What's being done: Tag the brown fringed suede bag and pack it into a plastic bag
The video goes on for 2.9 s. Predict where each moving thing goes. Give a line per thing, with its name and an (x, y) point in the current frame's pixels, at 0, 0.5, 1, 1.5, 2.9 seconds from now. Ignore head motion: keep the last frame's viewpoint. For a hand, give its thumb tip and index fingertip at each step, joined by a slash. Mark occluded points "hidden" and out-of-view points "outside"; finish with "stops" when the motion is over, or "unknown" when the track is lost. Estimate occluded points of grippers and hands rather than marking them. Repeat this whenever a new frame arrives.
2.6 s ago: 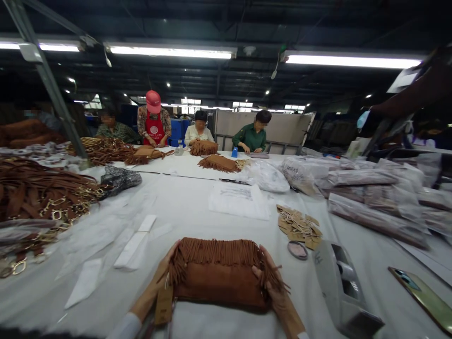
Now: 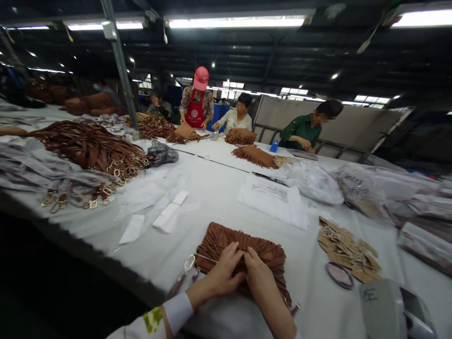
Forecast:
left hand: (239, 275)/(246, 253) (207, 254)/(218, 244) (168, 294)/(196, 280) (191, 300)/(203, 296) (242, 307)/(250, 299)
right hand: (252, 266)/(240, 254) (260, 266)/(241, 262) (259, 259)/(248, 258) (249, 253)/(252, 258) (272, 277)/(277, 263)

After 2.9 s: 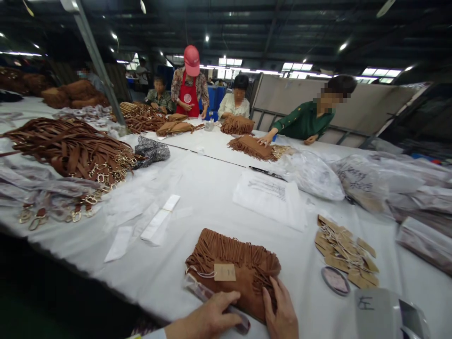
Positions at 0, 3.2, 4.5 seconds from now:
brown fringed suede bag: (234, 273) (269, 261) (237, 272)
small white tissue sheet: hidden (348, 219) (237, 273)
left hand: (232, 329)/(241, 320) (222, 217)/(224, 211) (208, 251)/(213, 245)
right hand: (265, 292)/(270, 275) (350, 218)/(349, 222) (248, 282)/(238, 283)

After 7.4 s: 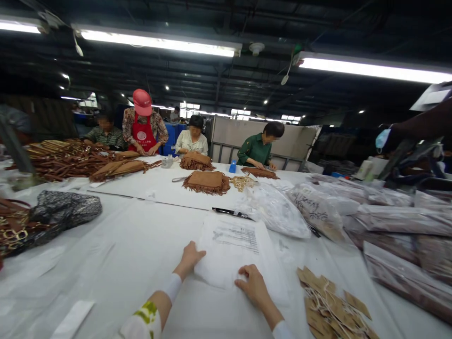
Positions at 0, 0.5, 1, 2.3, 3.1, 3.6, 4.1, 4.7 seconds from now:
clear printed plastic bag: (232, 252) (230, 250) (229, 252) (230, 254) (235, 254) (232, 270) (223, 272) (183, 282)
left hand: (203, 248)/(197, 246) (198, 242)/(199, 252) (210, 241)/(208, 239) (228, 301)/(228, 287) (216, 246)/(224, 238) (198, 233)/(197, 231) (186, 216)/(182, 215) (122, 263)/(120, 267)
right hand: (239, 280)/(239, 274) (237, 276)/(238, 274) (237, 266)/(237, 276) (234, 263)/(236, 272) (242, 255)/(243, 252) (281, 270)/(280, 270) (275, 249)/(280, 243) (252, 277)/(257, 272)

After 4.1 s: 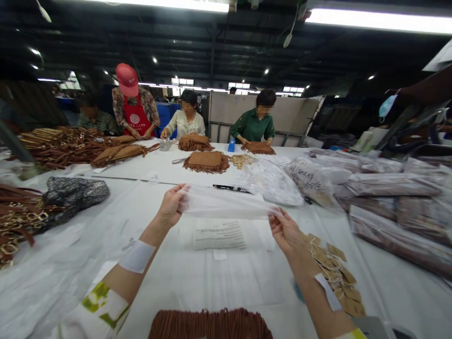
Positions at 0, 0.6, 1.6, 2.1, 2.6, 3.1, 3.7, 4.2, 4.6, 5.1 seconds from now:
clear printed plastic bag: (226, 231) (193, 243) (201, 243) (213, 266) (223, 265) (217, 263) (211, 286) (211, 289) (214, 299) (206, 318)
left hand: (191, 188)/(187, 188) (140, 231)/(138, 234) (171, 224)/(169, 225) (168, 245)/(165, 253) (168, 260)/(161, 259) (167, 299)/(166, 296) (146, 334)/outside (151, 325)/outside (153, 337)/outside outside
right hand: (272, 211)/(277, 207) (252, 237)/(256, 234) (219, 236)/(230, 206) (258, 248)/(257, 248) (275, 259)/(275, 264) (260, 305)/(262, 309) (256, 327)/(261, 336) (260, 319)/(263, 334) (257, 329)/outside outside

